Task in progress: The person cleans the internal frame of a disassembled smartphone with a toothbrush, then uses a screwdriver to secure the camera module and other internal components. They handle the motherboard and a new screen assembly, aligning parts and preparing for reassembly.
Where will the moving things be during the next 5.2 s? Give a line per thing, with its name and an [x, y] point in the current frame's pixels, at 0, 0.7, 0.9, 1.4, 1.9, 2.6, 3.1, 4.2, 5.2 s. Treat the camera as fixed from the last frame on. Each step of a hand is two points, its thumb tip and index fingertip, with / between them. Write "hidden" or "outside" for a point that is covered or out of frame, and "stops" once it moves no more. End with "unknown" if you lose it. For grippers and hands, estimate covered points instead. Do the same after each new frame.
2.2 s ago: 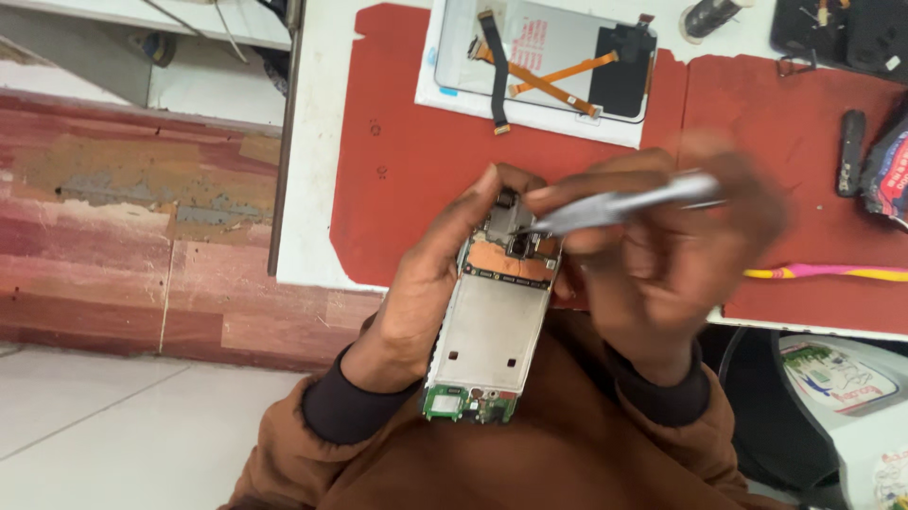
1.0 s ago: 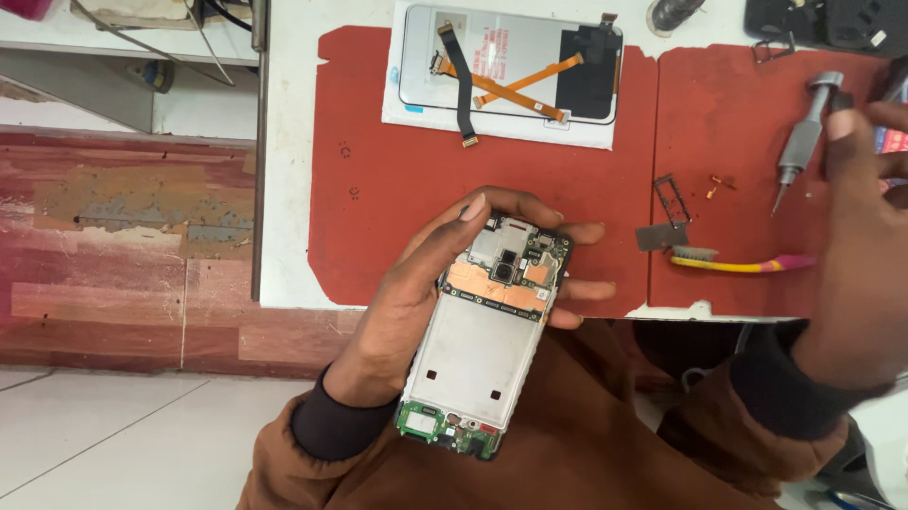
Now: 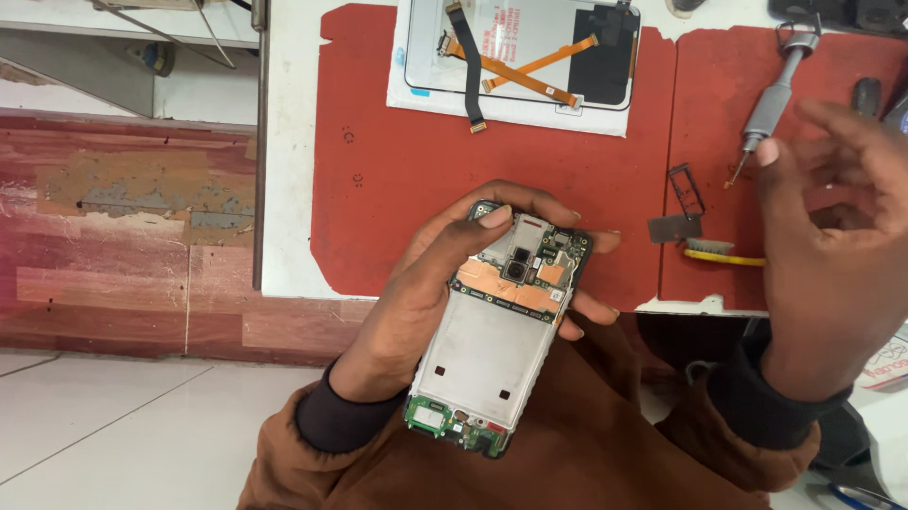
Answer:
disassembled smartphone frame: [497, 329] [507, 311] [508, 309] [510, 308] [510, 309] [509, 307] [515, 307] [518, 310] [504, 314]
silver precision screwdriver: [769, 108] [810, 114] [817, 118] [862, 110] stops
pink and yellow toothbrush: [735, 258] [735, 258] [735, 258] [735, 258] [735, 258] [735, 258] [735, 258] [735, 258] outside
left hand: [499, 207]/[565, 215] [456, 169]/[566, 217] [465, 167]/[568, 216] [463, 162]/[572, 199] [464, 167]/[571, 203] [482, 177]/[568, 202] [489, 179]/[574, 204] [487, 179]/[571, 204] [460, 170]/[560, 191]
right hand: [762, 151]/[798, 122] [803, 185]/[835, 164] [821, 168]/[832, 142] [762, 167]/[768, 163] [757, 165]/[773, 162] [818, 179]/[813, 165] [678, 281]/[727, 228] outside outside

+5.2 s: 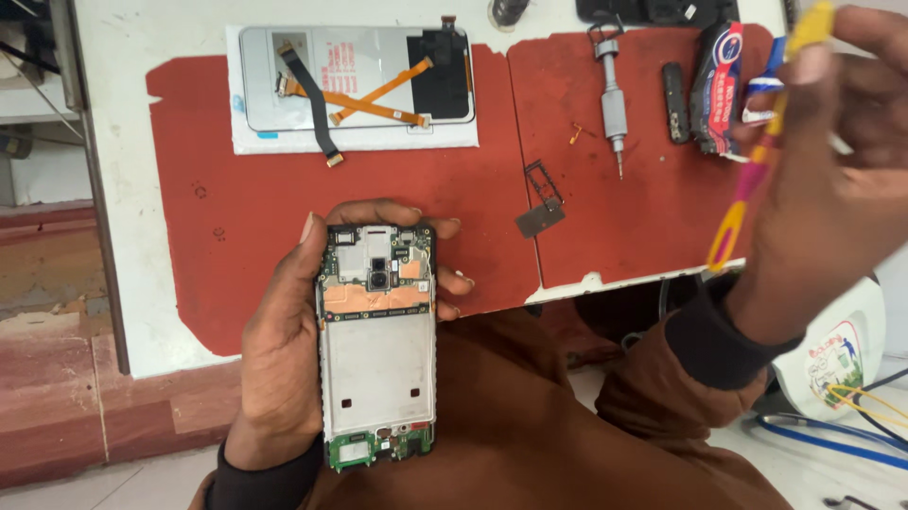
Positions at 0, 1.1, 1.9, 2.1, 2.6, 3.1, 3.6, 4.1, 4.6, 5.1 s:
pink and yellow toothbrush: [760, 156] [644, 140] [630, 130] stops
long black SIM tray: [542, 184] [542, 184] [542, 184] [542, 184] [544, 185] [560, 204] [570, 206] [599, 121] outside outside
short black SIM tray: [606, 31] [606, 31] [651, 16] [647, 4] hidden hidden hidden hidden hidden hidden
left hand: [303, 218]/[408, 217] [301, 226]/[408, 226] [315, 230]/[419, 233] [316, 228]/[420, 232] [321, 224]/[422, 231] [325, 224]/[426, 231] [319, 228]/[422, 231] [313, 227]/[415, 226] [314, 219]/[418, 224] [313, 215]/[421, 218]
right hand: [800, 66]/[833, 42] [653, 138]/[687, 99] [638, 20]/[650, 14] [649, 7]/[656, 4] [548, 206]/[546, 156] [560, 216]/[578, 193] [555, 222]/[574, 184] [599, 125]/[601, 82] outside outside

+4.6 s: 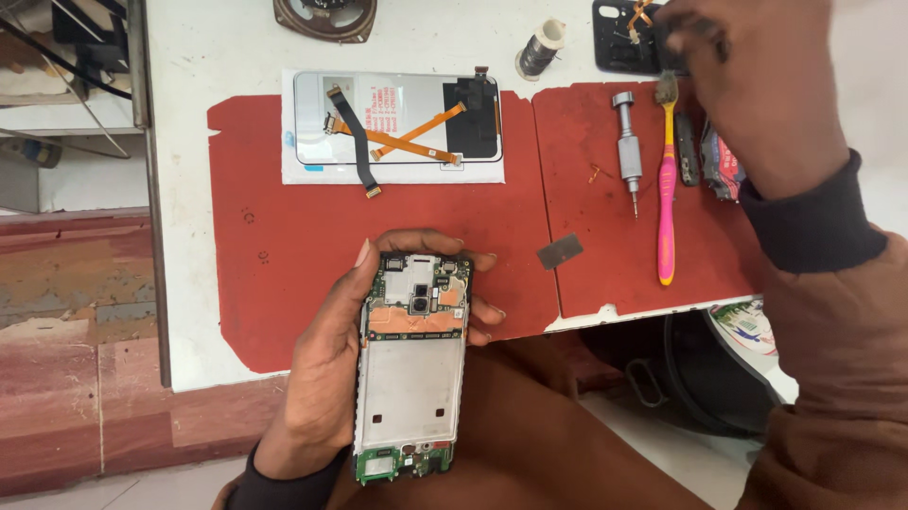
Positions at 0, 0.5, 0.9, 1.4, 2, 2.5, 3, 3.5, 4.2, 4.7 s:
disassembled smartphone frame: [411, 364] [410, 361] [390, 360] [396, 376] [388, 369] [383, 378] [383, 377] [387, 368] [391, 371] [384, 376]
long black SIM tray: [675, 35] [631, 49] hidden hidden hidden hidden hidden hidden hidden hidden
short black SIM tray: hidden hidden [622, 62] [544, 207] [518, 238] [540, 158] [530, 174] stops
wide orange flex cable: [394, 142] [394, 142] [394, 142] [394, 142] [394, 142] [394, 142] [394, 142] [390, 165] [407, 205] [407, 205]
narrow orange flex cable: [418, 130] [418, 130] [418, 130] [418, 130] [418, 130] [418, 130] [418, 130] [418, 130] [418, 130] [424, 217]
left hand: [359, 242]/[451, 250] [358, 238]/[454, 244] [329, 229]/[439, 233] [339, 238]/[450, 248] [332, 228]/[432, 249] [329, 235]/[422, 255] [328, 236]/[416, 258] [305, 238]/[391, 254] [319, 244]/[402, 262] [302, 253]/[388, 278]
right hand: [686, 42]/[679, 22] [672, 53]/[644, 47] [653, 81]/[637, 67] [557, 206]/[572, 186] [521, 239]/[559, 199] [546, 150]/[553, 129] [520, 168]/[537, 132] [450, 195]/[450, 177] [469, 186]/[449, 165] [457, 235]/[425, 206]

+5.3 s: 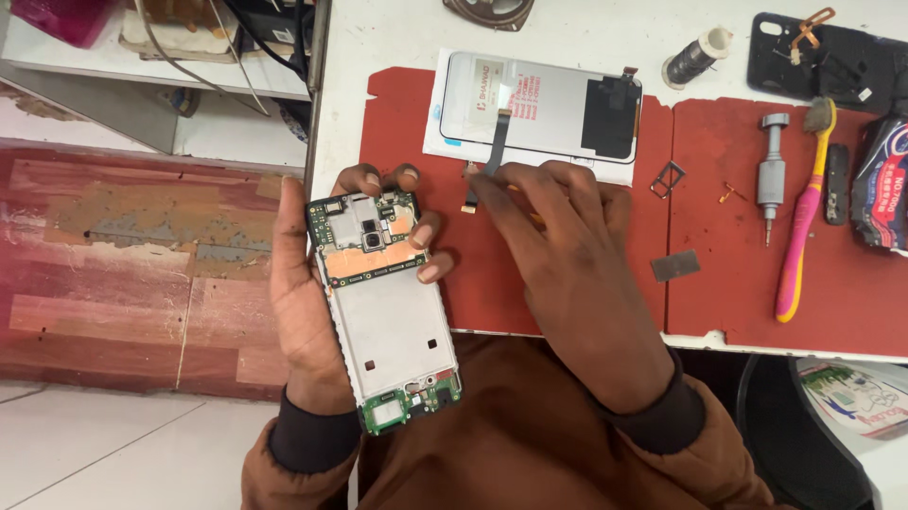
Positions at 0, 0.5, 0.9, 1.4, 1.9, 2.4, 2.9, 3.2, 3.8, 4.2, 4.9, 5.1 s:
disassembled smartphone frame: [383, 309] [387, 307] [390, 306] [407, 286] [443, 280] [478, 287] [503, 292] [515, 292] [504, 288] [505, 293] [543, 299] [543, 299]
replacement phone screen: [539, 108] [539, 108] [539, 108] [539, 108] [539, 108] [539, 108] [539, 108] [539, 108] [546, 102] [559, 106] [599, 125] [618, 325]
black flex cable: [492, 162] [510, 181] [521, 205] [534, 206] stops
left hand: [288, 186]/[365, 197] [296, 184]/[373, 199] [295, 188]/[375, 210] [277, 227]/[342, 223] [296, 221]/[346, 191] [435, 216]/[427, 192] [455, 245]/[454, 218] [510, 291]/[479, 230] [453, 256]/[463, 226] [459, 261]/[462, 244] [470, 251]/[463, 191] [409, 237]/[504, 252]
right hand: [538, 246]/[485, 182] [504, 239]/[525, 192] [581, 215]/[569, 185] [579, 311]/[577, 282] [602, 320]/[576, 280] [867, 329]/[852, 314] [845, 317]/[888, 291] [634, 207]/[641, 109] [600, 154]/[576, 83] [631, 153]/[585, 96] [716, 141]/[696, 103] [736, 339]/[716, 323]

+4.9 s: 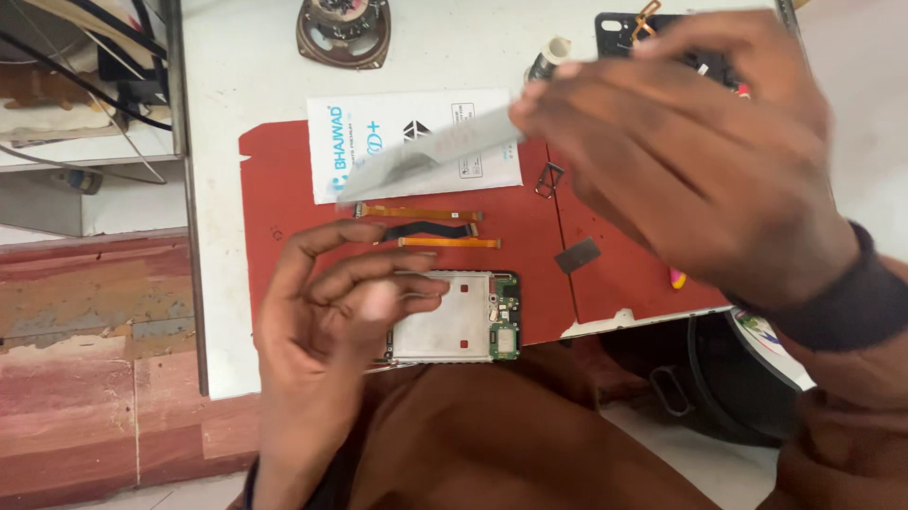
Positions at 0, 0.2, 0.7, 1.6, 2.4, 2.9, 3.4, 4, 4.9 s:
thin dark metal blade: [576, 255] hidden hidden [602, 270] [519, 279] [499, 291] [495, 290] [494, 284] [495, 276]
replacement phone screen: [461, 146] [512, 325] [457, 336] [412, 271] [399, 232] [402, 230] stops
left hand: [386, 282]/[373, 225] [315, 283]/[424, 275] [458, 364]/[464, 263] [427, 316]/[408, 221] [438, 279]/[400, 214] [436, 271]/[401, 210] [440, 266]/[401, 211] [432, 261]/[398, 205] [427, 249]/[402, 203]
right hand: [570, 140]/[538, 111] [626, 314]/[602, 303] [597, 289]/[570, 268] [644, 269]/[611, 242] [534, 290]/[540, 255] [525, 295]/[524, 274] [521, 284]/[522, 272] [518, 283]/[524, 279] [517, 280]/[524, 282]

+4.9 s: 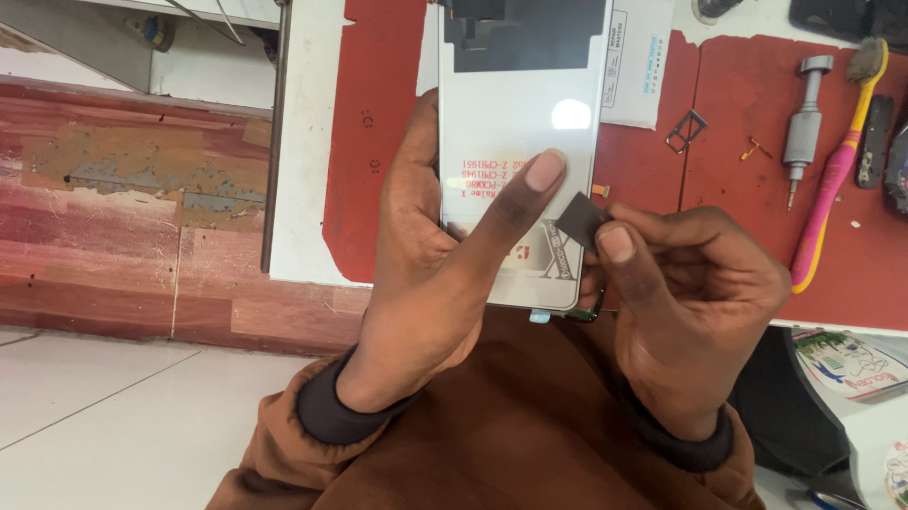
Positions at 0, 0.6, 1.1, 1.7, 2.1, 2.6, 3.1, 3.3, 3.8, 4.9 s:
thin dark metal blade: [583, 221] [585, 232] [586, 239] [586, 244] [588, 244] [586, 246] [587, 246] [589, 249] [644, 251] [599, 244]
replacement phone screen: [518, 133] [525, 134] [532, 137] [537, 141] [536, 143] [538, 145] [536, 146] [536, 148] [524, 142] [521, 140]
left hand: [547, 166]/[514, 104] [555, 170]/[519, 106] [562, 177]/[528, 120] [564, 184]/[530, 130] [563, 189]/[531, 129] [569, 184]/[531, 123] [569, 183]/[531, 123] [565, 190]/[534, 136] [557, 173]/[521, 128] [557, 171]/[520, 132]
right hand: [618, 231]/[622, 236] [623, 237]/[620, 237] [620, 240]/[620, 239] [618, 245]/[620, 242] [623, 251]/[629, 245] [629, 239]/[641, 230] [619, 246]/[622, 242] [619, 249]/[622, 247] [674, 246]/[667, 245] [633, 249]/[646, 258]

